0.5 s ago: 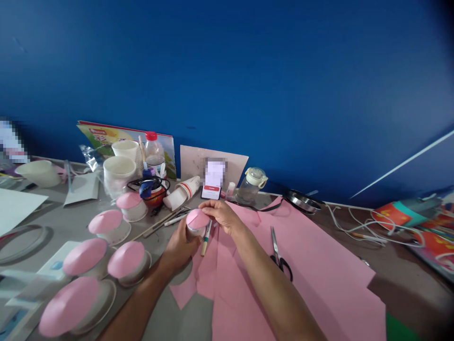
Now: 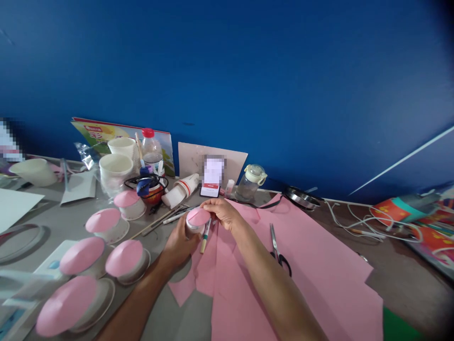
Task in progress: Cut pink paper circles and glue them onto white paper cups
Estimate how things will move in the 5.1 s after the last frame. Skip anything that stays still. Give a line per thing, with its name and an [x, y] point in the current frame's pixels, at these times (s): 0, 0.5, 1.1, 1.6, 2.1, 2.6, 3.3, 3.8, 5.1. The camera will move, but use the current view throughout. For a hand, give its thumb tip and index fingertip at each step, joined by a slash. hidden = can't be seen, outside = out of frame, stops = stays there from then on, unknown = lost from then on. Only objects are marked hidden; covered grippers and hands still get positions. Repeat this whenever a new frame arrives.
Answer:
right hand: [202, 207]/[201, 208] [201, 209]/[198, 208] [202, 201]/[200, 206] [181, 221]/[182, 207] [180, 228]/[183, 210] [182, 220]/[185, 204] [181, 224]/[183, 208] [192, 233]/[192, 198] [187, 216]/[183, 202]

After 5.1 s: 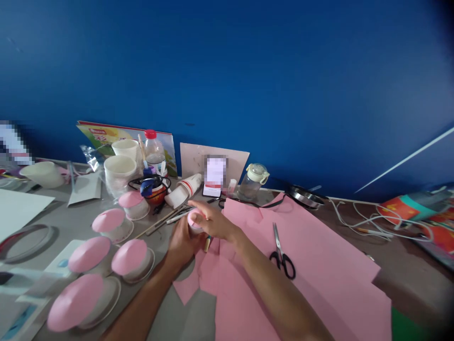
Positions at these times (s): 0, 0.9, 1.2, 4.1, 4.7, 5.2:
right hand: [190, 216]/[186, 202] [186, 225]/[184, 214] [199, 209]/[194, 196] [186, 223]/[185, 218] [186, 224]/[184, 218] [197, 214]/[191, 199]

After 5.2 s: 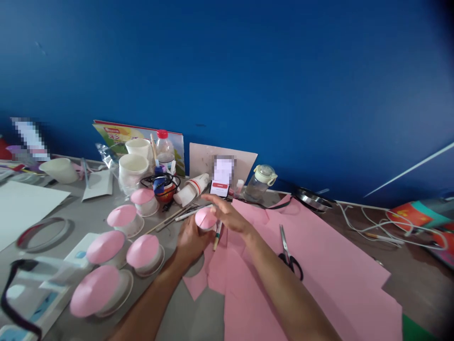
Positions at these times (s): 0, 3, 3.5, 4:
white paper cup with pink cone top: [205, 222] [141, 220] [152, 219] [148, 219]
right hand: [207, 213]/[200, 199] [143, 232]/[152, 218] [154, 230]/[163, 216] [170, 223]/[167, 215]

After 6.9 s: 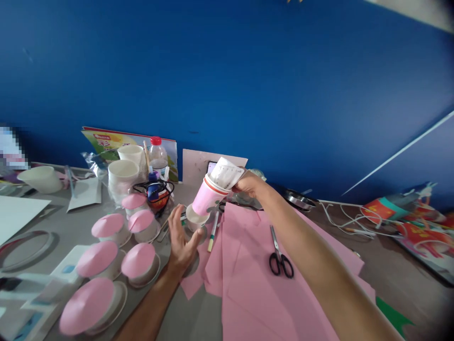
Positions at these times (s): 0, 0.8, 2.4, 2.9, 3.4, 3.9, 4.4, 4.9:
pink and white paper cup: [207, 198] [195, 220] [191, 215] [179, 216] [186, 216] [182, 216] [184, 212] [175, 214]
red paper cup with yellow characters: [215, 188] [198, 211] [195, 203] [180, 202] [188, 202] [181, 200] hidden [225, 213]
tree-patterned paper cup with white tissue: [224, 176] [211, 191] [221, 168] [207, 197] [203, 203] stops
left hand: [199, 227]/[185, 206] [201, 226]/[189, 212] [197, 224]/[180, 209] [190, 223]/[172, 212] [194, 224]/[177, 210] [193, 223]/[176, 209] [190, 222]/[174, 212] [189, 219]/[176, 208]
right hand: [220, 181]/[222, 181] [211, 185]/[206, 183] [228, 163]/[231, 163] [211, 196]/[211, 193] [218, 175]/[209, 177] [190, 212]/[192, 221] [250, 143]/[240, 155] [228, 200]/[218, 199]

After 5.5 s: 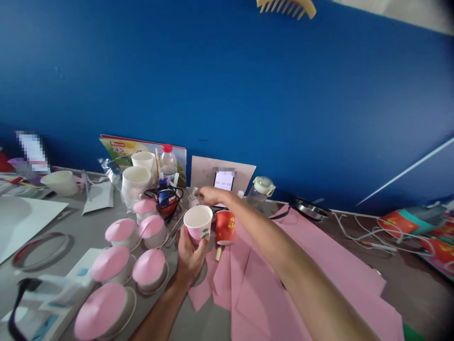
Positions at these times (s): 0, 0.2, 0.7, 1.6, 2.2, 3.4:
pink and white paper cup: [198, 224] [197, 223] [200, 226] [198, 193] [187, 193] [190, 192]
tree-patterned paper cup with white tissue: [194, 198] [200, 192] [200, 203] [199, 177] [188, 178] [191, 178]
left hand: [206, 232]/[197, 222] [205, 232]/[197, 221] [206, 231]/[194, 219] [202, 232]/[204, 228] [200, 231]/[204, 228] [211, 233]/[209, 225]
right hand: [201, 204]/[194, 199] [204, 190]/[201, 191] [208, 208]/[201, 210] [205, 190]/[200, 191] [193, 194]/[188, 194] [224, 223]/[231, 204]

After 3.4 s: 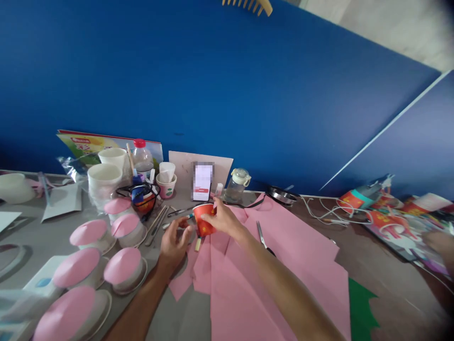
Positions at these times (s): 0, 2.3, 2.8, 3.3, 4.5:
white paper cup with pink cone top: [126, 270] [118, 275] [231, 198] [217, 219] [215, 220]
red paper cup with yellow characters: [204, 219] hidden [195, 225] [189, 220] [191, 220]
right hand: [203, 215]/[211, 197] [119, 302]/[103, 255] [230, 207]/[239, 176] [219, 225]/[223, 202] [218, 226]/[222, 204]

